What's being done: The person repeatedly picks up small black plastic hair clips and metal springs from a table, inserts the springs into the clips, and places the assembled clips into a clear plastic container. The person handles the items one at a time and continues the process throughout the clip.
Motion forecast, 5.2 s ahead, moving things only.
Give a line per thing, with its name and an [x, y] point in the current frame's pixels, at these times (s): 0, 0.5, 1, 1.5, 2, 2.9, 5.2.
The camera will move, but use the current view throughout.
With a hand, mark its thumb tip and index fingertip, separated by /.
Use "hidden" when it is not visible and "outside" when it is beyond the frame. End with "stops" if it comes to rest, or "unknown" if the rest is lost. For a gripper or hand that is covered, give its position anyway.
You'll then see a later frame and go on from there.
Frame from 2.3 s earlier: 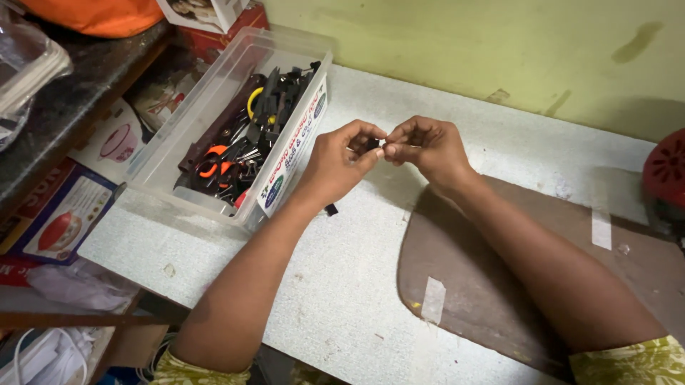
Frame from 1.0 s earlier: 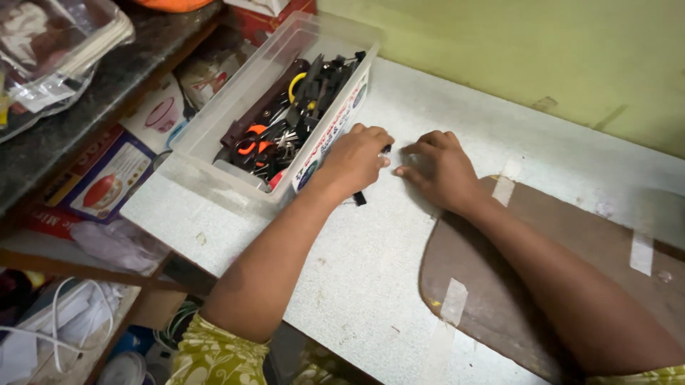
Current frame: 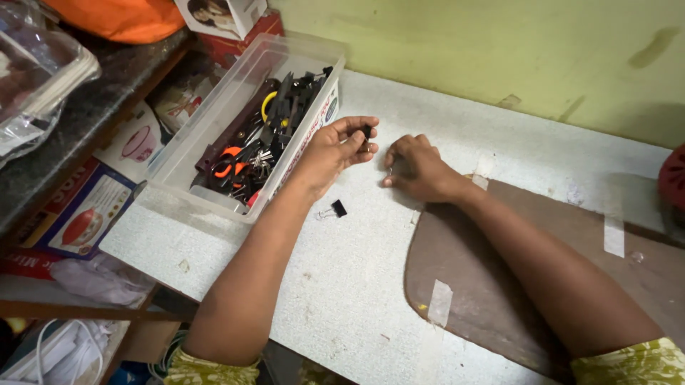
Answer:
small black binder clip: [366, 134] [372, 137] [380, 147] [376, 137] [373, 148] [382, 158] [381, 156]
silver wire clip handle: [390, 171] [398, 142] [396, 149] [393, 156] [392, 149] [393, 154] hidden
left hand: [364, 135]/[375, 125] [373, 141]/[376, 130] [386, 152]/[379, 142] [375, 145]/[382, 124] [371, 151]/[381, 138] [381, 163]/[389, 152] unknown
right hand: [386, 186]/[390, 165] [413, 138]/[403, 144] [385, 164]/[393, 169] [393, 163]/[385, 143] [399, 151]/[396, 146] [395, 161]/[401, 153] [389, 163]/[386, 159]

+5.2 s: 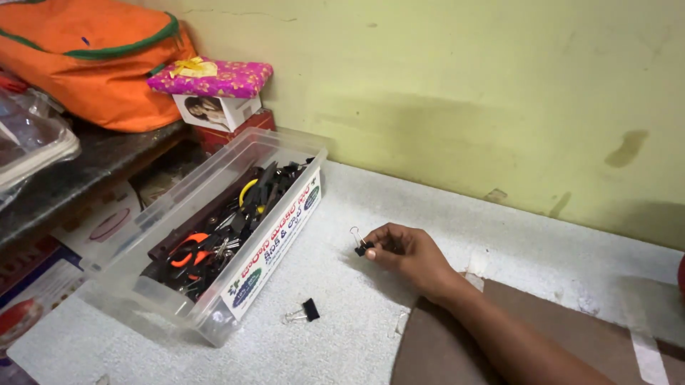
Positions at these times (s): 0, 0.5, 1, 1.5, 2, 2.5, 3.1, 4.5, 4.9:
small black binder clip: [362, 248] [359, 244] [364, 262] [363, 250] [363, 242] [368, 238] [373, 235] [372, 242] [373, 244]
right hand: [370, 257]/[367, 252] [365, 251]/[363, 245] [374, 266]/[371, 258] [377, 249]/[368, 239] [373, 249]/[370, 238] [379, 238]/[381, 234] [385, 235]/[384, 232] [383, 250]/[384, 248] [384, 249]/[385, 247]

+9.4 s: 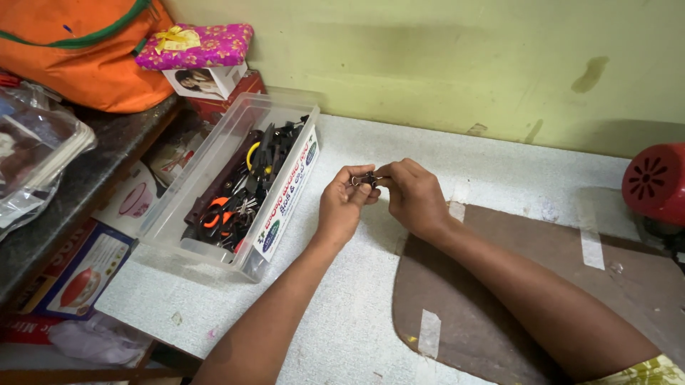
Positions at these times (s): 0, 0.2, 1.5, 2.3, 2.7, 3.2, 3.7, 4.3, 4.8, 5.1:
small black binder clip: [370, 179] [370, 180] [366, 175] [354, 178] [357, 182] hidden hidden hidden hidden hidden
silver wire clip handle: [381, 178] [381, 179] [375, 177] [364, 180] [365, 185] hidden hidden hidden hidden hidden
black binder clip with silver handles: [324, 250] [324, 250] [324, 250] [324, 250] [324, 250] [324, 250] [349, 233] [412, 143] [353, 175] [353, 178]
clear plastic container of clips and tools: [236, 187] [236, 187] [236, 187] [236, 187] [236, 187] [236, 187] [227, 190] [294, 210] [260, 219] [260, 219]
left hand: [369, 186]/[374, 171] [370, 185]/[375, 171] [369, 183]/[370, 168] [356, 185]/[357, 178] [361, 188]/[358, 181] [273, 205]/[250, 184] [278, 198]/[275, 198] [362, 236]/[360, 199] [336, 196]/[328, 158] [290, 182]/[290, 161]
right hand: [388, 180]/[383, 177] [388, 179]/[383, 177] [385, 180]/[378, 172] [374, 182]/[370, 177] [371, 186]/[374, 185] [346, 231]/[343, 227] [362, 227]/[356, 227] [416, 151]/[418, 151] [362, 176]/[363, 167] [358, 184]/[357, 174]

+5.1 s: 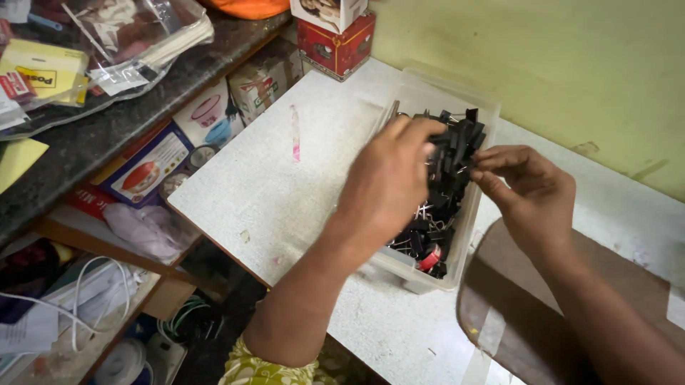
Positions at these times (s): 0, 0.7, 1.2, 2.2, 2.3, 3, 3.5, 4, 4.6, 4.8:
black binder clip with silver handles: [471, 167] [477, 189] [466, 196] hidden hidden hidden hidden hidden hidden hidden
clear plastic container of clips and tools: [420, 180] [420, 180] [420, 180] [413, 187] [413, 191] [434, 198] stops
black binder clip: hidden hidden hidden hidden hidden [451, 220] [433, 128] hidden hidden hidden
left hand: [427, 151]/[437, 129] [466, 196]/[463, 184] [450, 186]/[447, 177] [391, 119]/[390, 84] [393, 123]/[391, 83] [399, 132]/[407, 108] [429, 139]/[428, 118] [400, 115]/[403, 101] [400, 119]/[402, 115] [401, 120]/[403, 116]
right hand: [480, 175]/[483, 165] [477, 197]/[493, 179] [474, 204]/[487, 195] [416, 175]/[425, 169] [436, 194]/[443, 184] [454, 222]/[456, 213] [428, 144]/[429, 111] [417, 175]/[430, 167] [410, 183]/[424, 178] [406, 191]/[417, 184]

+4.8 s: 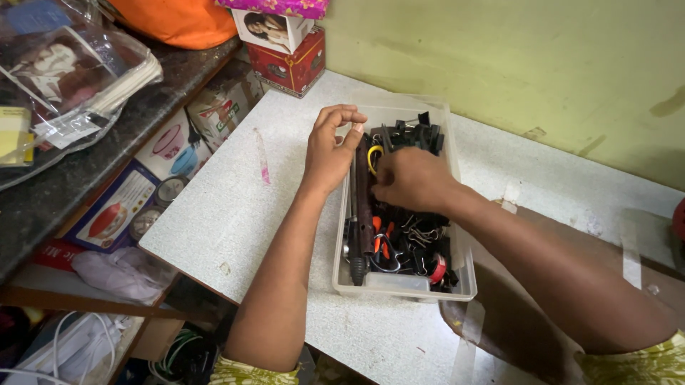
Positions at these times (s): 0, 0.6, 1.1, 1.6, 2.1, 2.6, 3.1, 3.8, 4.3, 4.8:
right hand: [376, 193]/[386, 186] [429, 238]/[411, 221] [420, 216]/[418, 206] [430, 195]/[417, 195] [402, 189]/[384, 185] [414, 191]/[414, 187] [439, 212]/[431, 196] [400, 218]/[380, 208] [431, 234]/[414, 226] [435, 281]/[420, 243]

